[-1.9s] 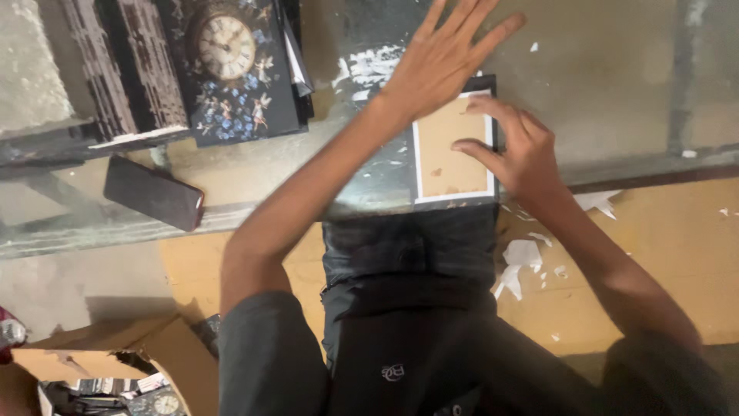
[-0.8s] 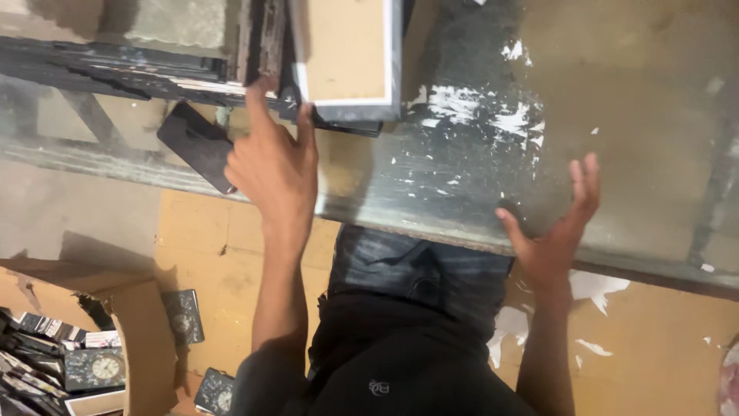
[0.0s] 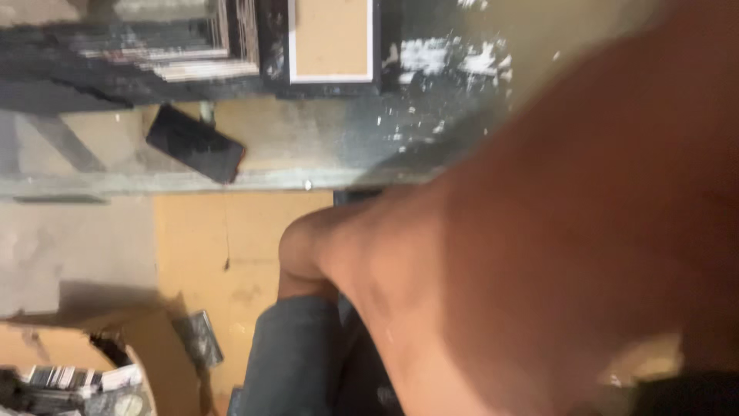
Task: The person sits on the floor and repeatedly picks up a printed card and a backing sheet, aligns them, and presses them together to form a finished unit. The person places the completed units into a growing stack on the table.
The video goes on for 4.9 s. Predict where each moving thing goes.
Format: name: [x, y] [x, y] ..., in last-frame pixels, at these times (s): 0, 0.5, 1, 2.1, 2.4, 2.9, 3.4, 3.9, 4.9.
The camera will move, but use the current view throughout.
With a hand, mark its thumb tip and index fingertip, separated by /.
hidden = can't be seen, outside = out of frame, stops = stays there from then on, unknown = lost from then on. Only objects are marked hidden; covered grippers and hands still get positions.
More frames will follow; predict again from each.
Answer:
left hand: [664, 251]/[686, 181] [710, 245]/[714, 186] outside outside outside outside outside outside outside
right hand: [490, 178]/[535, 138] [474, 187]/[514, 146] [482, 215]/[516, 177] [544, 151]/[565, 126] [537, 151]/[557, 127] [534, 153]/[550, 131] [536, 152]/[550, 131] outside outside

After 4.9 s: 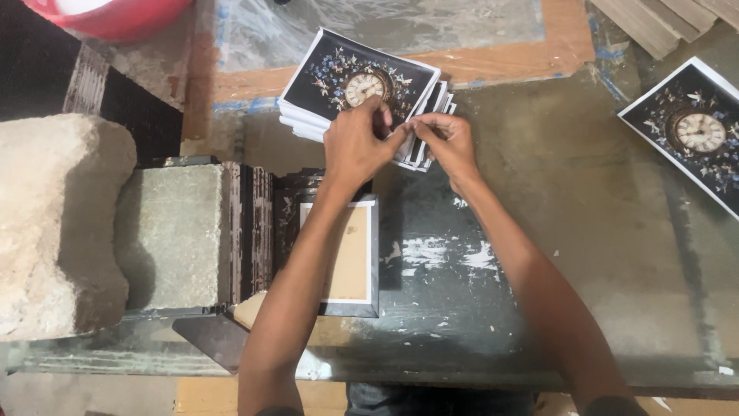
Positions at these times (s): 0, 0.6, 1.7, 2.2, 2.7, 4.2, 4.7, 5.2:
left hand: [406, 127]/[386, 127] [401, 132]/[399, 127] [390, 145]/[398, 127] [389, 142]/[397, 124] [392, 139]/[389, 137] [396, 151]/[390, 143] [395, 143]/[386, 135] [391, 139]/[385, 135]
right hand: [416, 124]/[410, 124] [414, 131]/[412, 130] [404, 153]/[402, 143] [402, 148]/[400, 148] [403, 147]/[400, 147] stops

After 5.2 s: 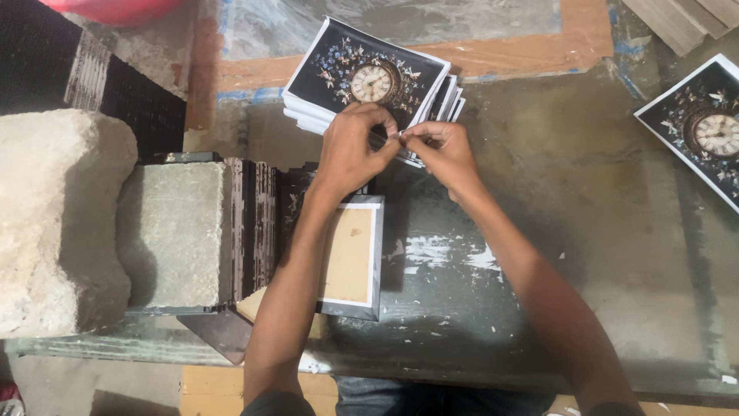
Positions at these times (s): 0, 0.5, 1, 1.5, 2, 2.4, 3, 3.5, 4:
clock-print covered board: [368, 81] [367, 78] [364, 79] [358, 69] [437, 154] [501, 366] [514, 295] [509, 290] [518, 300]
left hand: [394, 139]/[388, 134] [386, 128]/[380, 124] [382, 131]/[379, 128] [373, 97]/[367, 89] [273, 98]/[291, 93] [472, 369]/[542, 303] [475, 276]/[502, 245] [458, 283]/[473, 253] [511, 255]/[487, 250]
right hand: [405, 139]/[402, 138] [405, 143]/[405, 142] [403, 145]/[406, 143] [386, 154]/[404, 131] [458, 208]/[460, 143] [561, 371]/[550, 324] [552, 280]/[541, 253] [522, 299]/[563, 250] [502, 317]/[598, 263]

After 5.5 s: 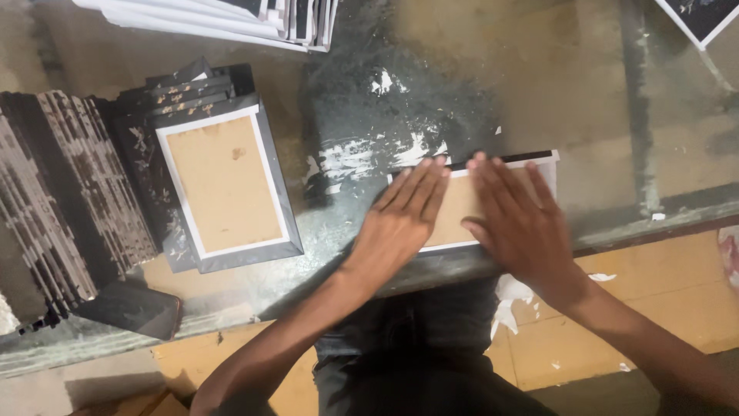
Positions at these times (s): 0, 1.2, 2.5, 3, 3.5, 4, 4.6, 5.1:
clock-print covered board: [468, 208] [459, 204] [454, 230] [452, 227] [449, 224] [441, 232] [484, 241] [470, 240]
left hand: [418, 209]/[436, 170] [431, 140]/[451, 144] [437, 196]/[457, 167] [478, 76]/[496, 43] [552, 102]/[600, 69] [496, 170]/[462, 164] [452, 180]/[479, 181] [450, 185]/[463, 176]
right hand: [466, 219]/[480, 163] [537, 148]/[509, 156] [489, 191]/[493, 160] [460, 218]/[453, 186] [458, 210]/[592, 160] [457, 261]/[553, 180] [543, 193]/[549, 155] [522, 188]/[522, 177]

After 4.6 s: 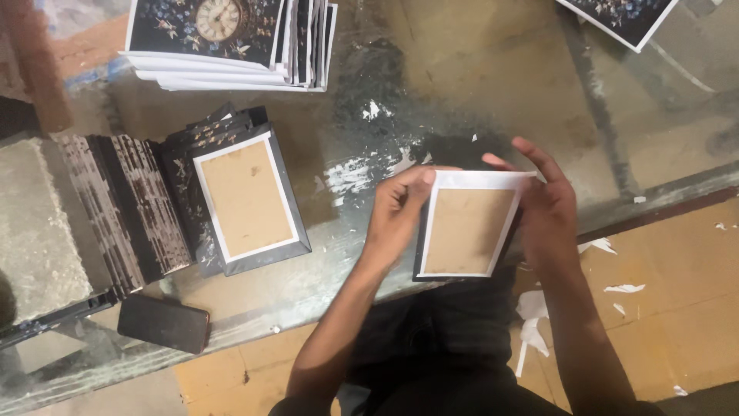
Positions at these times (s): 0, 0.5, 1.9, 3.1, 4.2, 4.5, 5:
clock-print covered board: [468, 228] [458, 229] [441, 221] [436, 227] [215, 158] [214, 210] [214, 210]
left hand: [430, 176]/[455, 177] [430, 182]/[441, 175] [404, 178]/[411, 157] [469, 119]/[481, 82] [287, 244]/[266, 262] [321, 238]/[265, 191] [250, 152]/[213, 97]
right hand: [513, 182]/[515, 152] [497, 183]/[497, 174] [465, 178]/[464, 163] [449, 231]/[473, 171] [462, 191]/[524, 134] [427, 158]/[440, 85] [441, 152]/[448, 103]

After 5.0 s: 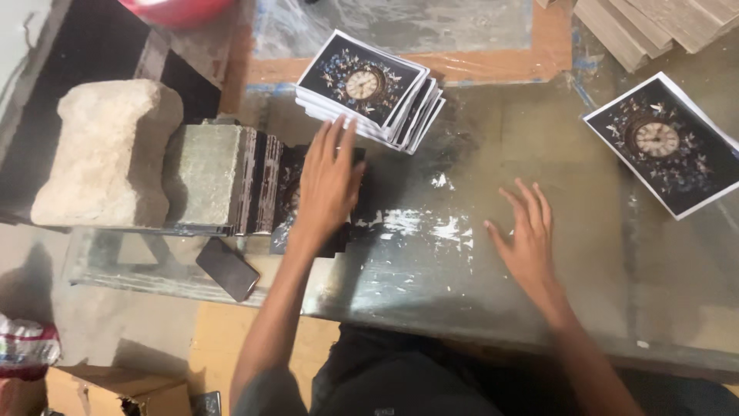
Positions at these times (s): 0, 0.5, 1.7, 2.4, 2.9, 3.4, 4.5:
clock-print covered board: [361, 83] [399, 109] [481, 252] [485, 254] [481, 254] [484, 261] [499, 257]
left hand: [355, 167]/[353, 125] [395, 120]/[393, 112] [449, 226]/[446, 217] [456, 242]/[486, 221] [454, 244]/[478, 226] [497, 271]/[488, 230] [497, 223]/[480, 205]
right hand: [488, 224]/[506, 190] [482, 252]/[513, 213] [513, 237]/[510, 216] [487, 256]/[499, 223] [478, 262]/[489, 225] [491, 269]/[532, 226] [482, 281]/[554, 232]

